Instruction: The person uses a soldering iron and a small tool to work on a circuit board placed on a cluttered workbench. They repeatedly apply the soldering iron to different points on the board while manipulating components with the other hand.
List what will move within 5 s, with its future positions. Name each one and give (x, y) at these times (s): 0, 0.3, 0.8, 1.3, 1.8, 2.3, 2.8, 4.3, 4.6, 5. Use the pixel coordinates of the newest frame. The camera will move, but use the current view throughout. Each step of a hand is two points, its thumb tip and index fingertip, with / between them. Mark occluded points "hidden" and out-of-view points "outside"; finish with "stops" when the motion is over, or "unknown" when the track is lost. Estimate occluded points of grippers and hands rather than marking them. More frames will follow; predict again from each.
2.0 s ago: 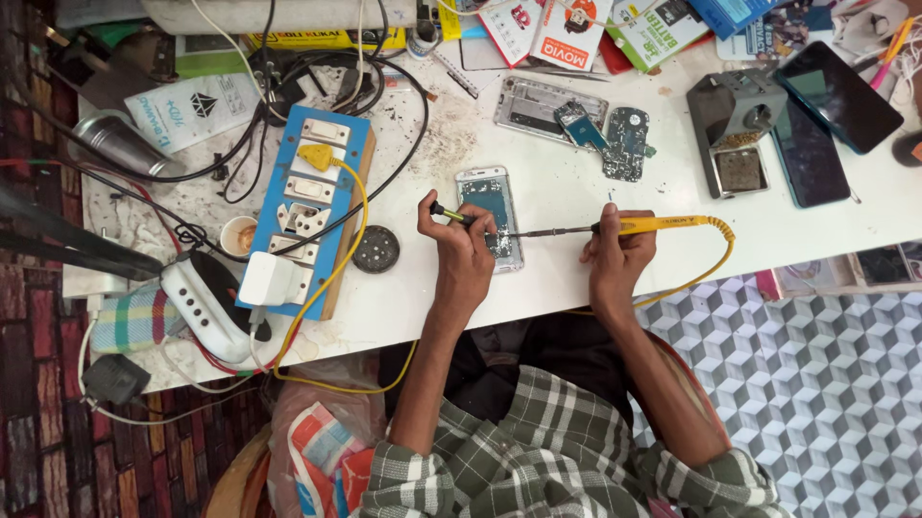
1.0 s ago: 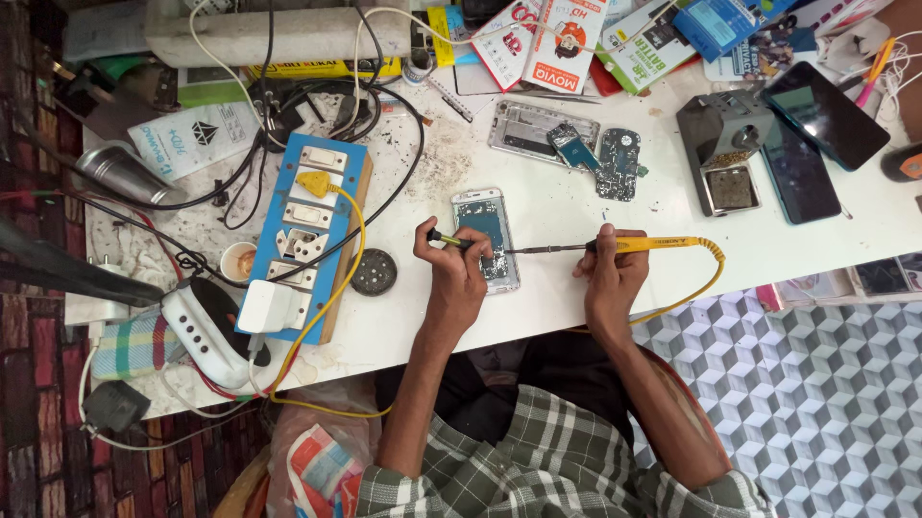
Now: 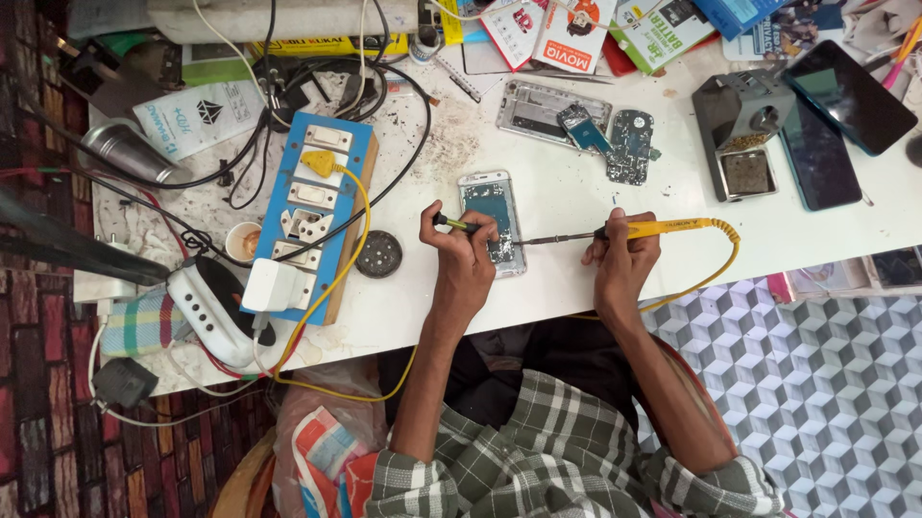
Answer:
yellow soldering iron: (627, 230) (630, 231) (628, 231) (623, 231) (624, 232) (633, 233) (686, 226) (660, 222) (657, 225) (653, 228)
small green and black screwdriver: (460, 224) (461, 224) (460, 224) (460, 222) (459, 222) (460, 223) (498, 246) (442, 179) (433, 238) (447, 227)
opened white phone with exposed circuit board: (493, 224) (493, 224) (493, 224) (493, 224) (493, 224) (493, 224) (536, 232) (516, 225) (516, 241) (516, 244)
left hand: (482, 229)/(452, 203) (482, 227)/(452, 201) (481, 226)/(451, 200) (483, 224)/(452, 200) (481, 223)/(449, 199) (484, 224)/(451, 198) (523, 241)/(485, 228) (466, 171)/(425, 152) (453, 223)/(410, 217) (470, 217)/(433, 201)
right hand: (620, 211)/(617, 232) (627, 210)/(623, 230) (621, 211)/(618, 231) (616, 212)/(612, 231) (618, 213)/(614, 233) (627, 213)/(624, 231) (698, 199)/(675, 223) (657, 205)/(648, 219) stops

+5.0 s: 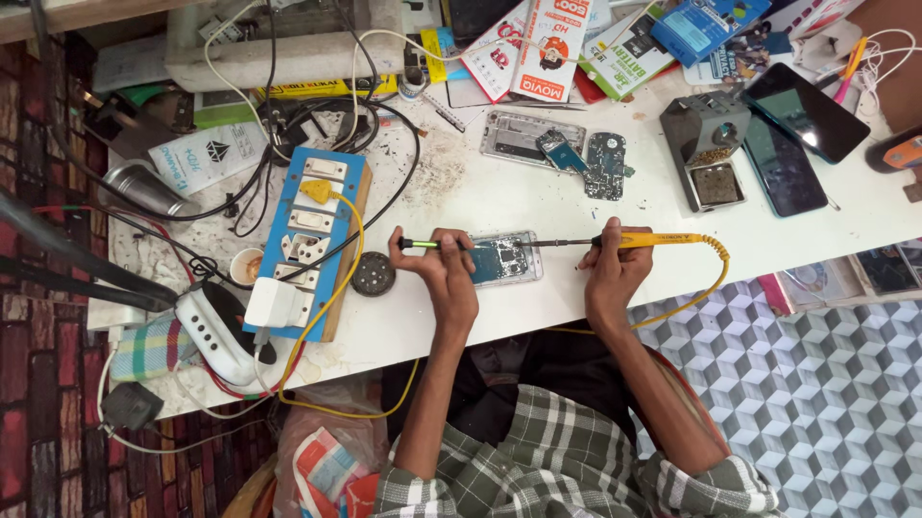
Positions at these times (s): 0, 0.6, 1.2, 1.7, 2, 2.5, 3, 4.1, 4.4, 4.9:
small green and black screwdriver: (426, 245) (418, 224) (459, 231) (463, 228) (464, 227) (458, 232) (457, 231) (454, 225) (427, 218) (453, 243)
left hand: (447, 234)/(413, 222) (437, 217)/(405, 201) (477, 227)/(450, 204) (477, 233)/(452, 203) (477, 231)/(455, 200) (475, 233)/(454, 210) (474, 232)/(455, 209) (466, 238)/(446, 205) (451, 212)/(412, 193) (457, 269)/(448, 228)
right hand: (615, 219)/(612, 236) (616, 221)/(613, 235) (615, 219)/(612, 235) (618, 223)/(615, 240) (609, 223)/(609, 241) (624, 221)/(618, 238) (614, 221)/(613, 238) (636, 221)/(631, 230) stops

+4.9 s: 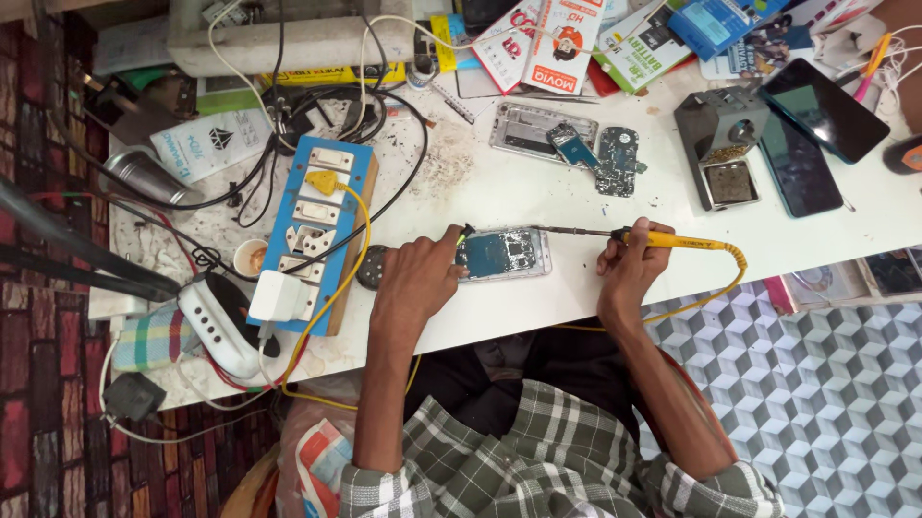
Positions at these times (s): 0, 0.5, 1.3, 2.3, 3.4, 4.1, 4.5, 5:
yellow soldering iron: (643, 237) (644, 238) (639, 239) (627, 241) (619, 240) (634, 243) (629, 248) (620, 252)
small green and black screwdriver: (460, 240) (474, 244) (469, 240) (454, 210) (464, 222) (465, 229) stops
left hand: (463, 267)/(455, 226) (464, 271)/(455, 250) (476, 268)/(459, 228) (464, 202)/(465, 178) (481, 227)/(453, 188) (478, 231)/(456, 207) stops
right hand: (644, 220)/(637, 231) (643, 221)/(636, 231) (638, 221)/(633, 234) (624, 223)/(619, 237) (614, 225)/(611, 238) (629, 223)/(624, 236) (627, 228)/(623, 242) (616, 232)/(617, 247)

